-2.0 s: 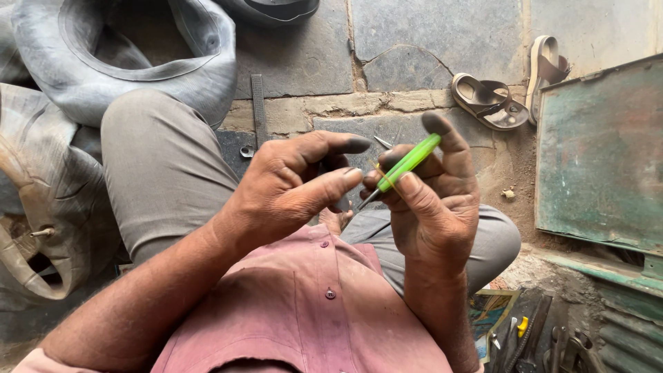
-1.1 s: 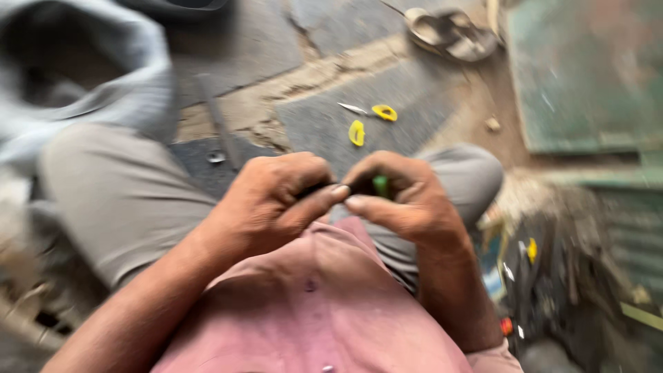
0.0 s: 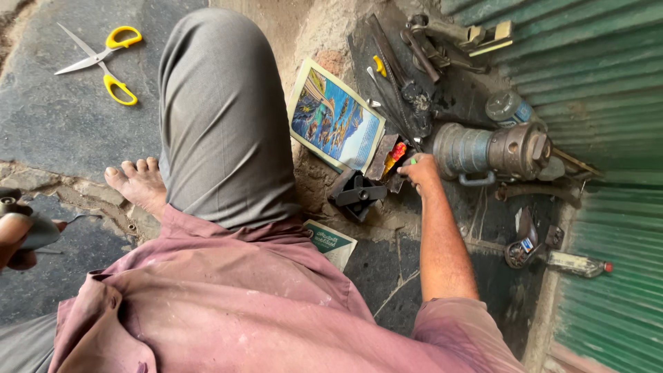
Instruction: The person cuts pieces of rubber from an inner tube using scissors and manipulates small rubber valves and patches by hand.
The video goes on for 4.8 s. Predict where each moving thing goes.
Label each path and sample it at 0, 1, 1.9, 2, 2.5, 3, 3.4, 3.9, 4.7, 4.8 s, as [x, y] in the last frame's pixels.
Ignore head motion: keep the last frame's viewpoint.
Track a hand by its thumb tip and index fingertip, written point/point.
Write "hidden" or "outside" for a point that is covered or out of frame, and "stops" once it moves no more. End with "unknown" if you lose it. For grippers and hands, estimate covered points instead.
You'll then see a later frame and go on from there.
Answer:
green-handled valve tool: [412, 162] [414, 181] [259, 236] [243, 289] outside hidden hidden outside outside outside
black rubber valve with round base: [36, 230] hidden hidden hidden hidden hidden hidden hidden outside outside
right hand: [395, 165]/[399, 161] [398, 160]/[401, 155] [236, 209]/[227, 203] [207, 277]/[202, 275] outside unknown

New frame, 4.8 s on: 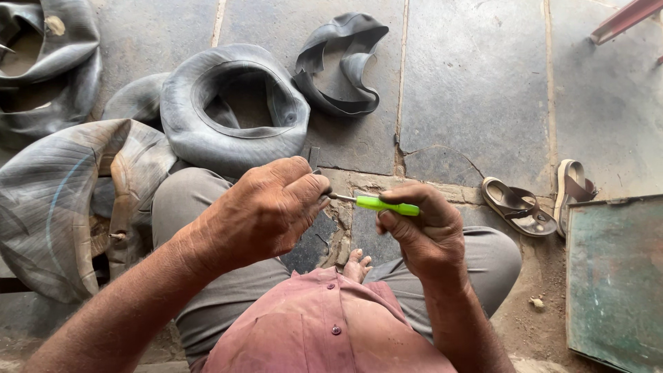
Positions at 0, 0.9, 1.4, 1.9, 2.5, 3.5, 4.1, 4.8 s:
green-handled valve tool: [379, 204] [382, 211] [387, 211] [399, 213] [387, 216] [363, 206] outside outside
black rubber valve with round base: [324, 193] [343, 205] [348, 205] [356, 210] [353, 207] [345, 203] [339, 178] [350, 159]
left hand: [320, 208]/[323, 189] [339, 218]/[346, 198] [341, 219]/[348, 198] [350, 219]/[354, 203] [348, 220]/[351, 201] [345, 219]/[350, 188] [345, 188]/[348, 166] unknown
right hand: [389, 214]/[384, 200] [403, 211]/[386, 203] [411, 215]/[390, 202] [410, 221]/[396, 199] [404, 222]/[389, 207] [368, 216]/[363, 197] [475, 222]/[474, 215] outside

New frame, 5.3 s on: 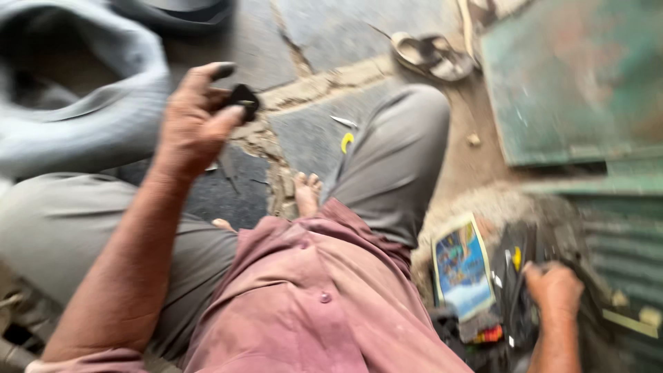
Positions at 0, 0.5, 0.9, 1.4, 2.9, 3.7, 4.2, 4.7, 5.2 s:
black rubber valve with round base: [242, 103] [251, 158] [232, 170] [235, 143] [245, 112] [285, 94] [276, 116] [249, 105] [228, 95]
small gray inner tube: [73, 88] [73, 88] [73, 88] [47, 96] [137, 105] [159, 99] [191, 158] [195, 125] [197, 123]
left hand: [237, 110]/[230, 73] [250, 161]/[235, 127] [112, 163]/[116, 175] [74, 131]/[73, 134] [147, 143]/[155, 170] [61, 116]/[83, 118] [140, 128]/[156, 136] [156, 124]/[158, 145] [169, 126]/[169, 145]
right hand: [518, 270]/[532, 275] [256, 164]/[245, 146] [232, 164]/[235, 162] [239, 136]/[238, 135] [252, 104]/[247, 102] [294, 101]/[289, 89] [279, 107]/[272, 106] [248, 90]/[242, 89] [224, 85]/[220, 86]

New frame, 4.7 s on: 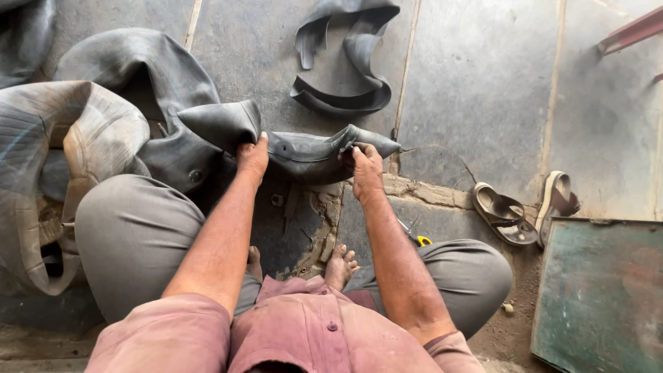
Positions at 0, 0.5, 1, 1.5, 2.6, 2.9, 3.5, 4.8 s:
black rubber valve with round base: [349, 153] [336, 138] [336, 139] [331, 143] [335, 156] [280, 201] [273, 219] [309, 181]
small gray inner tube: [292, 145] [293, 142] [296, 142] [296, 144] [228, 169] [198, 235] [169, 236] [164, 227]
left hand: [265, 132]/[254, 145] [271, 135]/[260, 148] [273, 136]/[261, 151] [275, 137]/[261, 146] [221, 170]/[244, 156] [173, 235]/[201, 221] [245, 269]/[236, 245] [232, 270]/[199, 223]
right hand: [355, 143]/[350, 139] [337, 130]/[333, 128] [335, 131]/[332, 128] [331, 138]/[328, 136] [344, 158]/[343, 146] [293, 208]/[288, 197] [284, 227]/[278, 214] [328, 184]/[324, 170]

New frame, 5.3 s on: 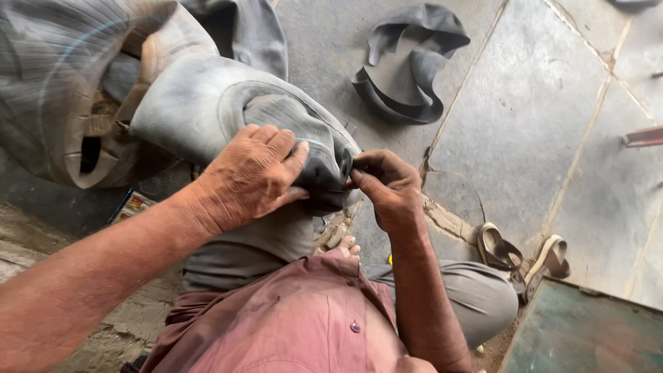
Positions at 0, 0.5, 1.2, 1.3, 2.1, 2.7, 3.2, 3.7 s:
black rubber valve with round base: [349, 166] [329, 177] [319, 172] [316, 173] [307, 161] [297, 163] stops
small gray inner tube: [249, 119] [238, 123] [229, 122] [228, 122] [231, 126] [239, 124] [244, 126] [221, 126]
left hand: [300, 201]/[301, 145] [298, 192]/[295, 163] [292, 178]/[284, 167] [293, 177]/[285, 164] [297, 163]/[295, 148] [285, 165]/[275, 153] [294, 183]/[285, 143] [296, 187]/[276, 192]
right hand: [355, 175]/[352, 164] [339, 185]/[336, 172] [327, 178]/[325, 170] [325, 179]/[322, 171] [306, 167]/[310, 162] [302, 167]/[310, 161] [304, 176]/[305, 170] [303, 172]/[301, 171]

